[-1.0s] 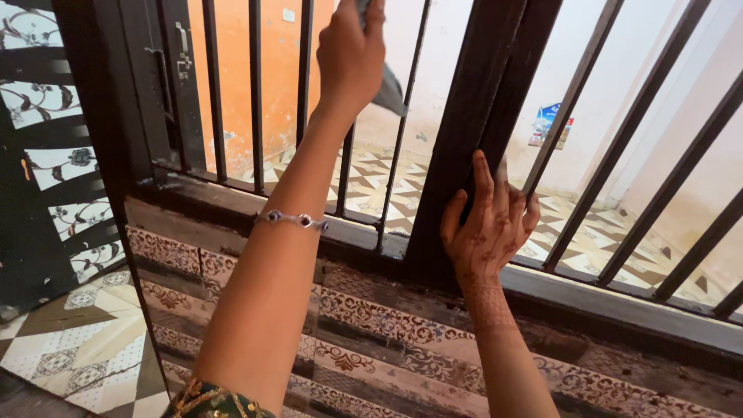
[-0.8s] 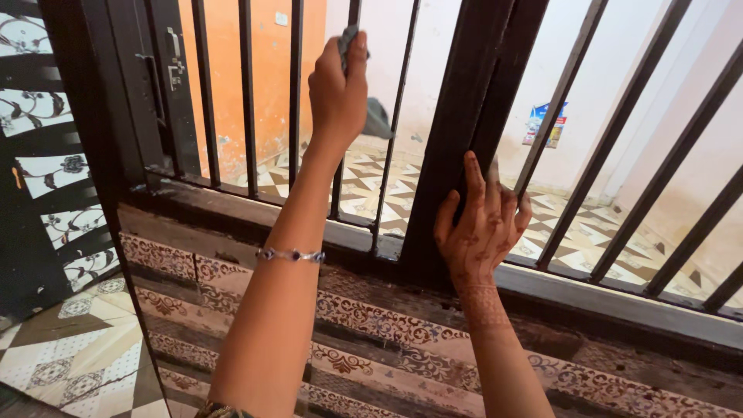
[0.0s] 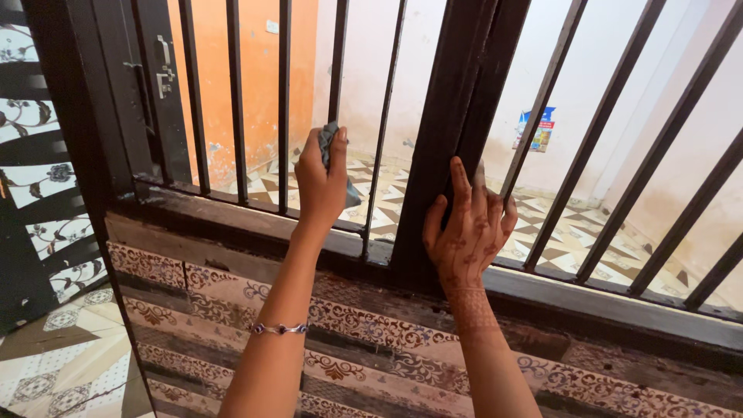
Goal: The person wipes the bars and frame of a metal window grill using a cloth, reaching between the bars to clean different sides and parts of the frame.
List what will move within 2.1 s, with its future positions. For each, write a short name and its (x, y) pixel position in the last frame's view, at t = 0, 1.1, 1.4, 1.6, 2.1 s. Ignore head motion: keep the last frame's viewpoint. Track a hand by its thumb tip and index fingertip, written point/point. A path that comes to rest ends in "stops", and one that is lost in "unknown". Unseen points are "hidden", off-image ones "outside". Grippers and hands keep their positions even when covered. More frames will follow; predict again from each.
dark grey-green cleaning cloth: (333, 157) (290, 16) (283, 25) (281, 81) (283, 139)
left hand: (344, 133)/(343, 149) (304, 22)/(284, 17) (297, 28)/(282, 31) (291, 76)/(284, 84) (292, 133)/(290, 143)
right hand: (445, 196)/(459, 159) (389, 163)/(405, 126) (313, 137)/(337, 99) (318, 131)/(335, 112) (319, 131)/(336, 126)

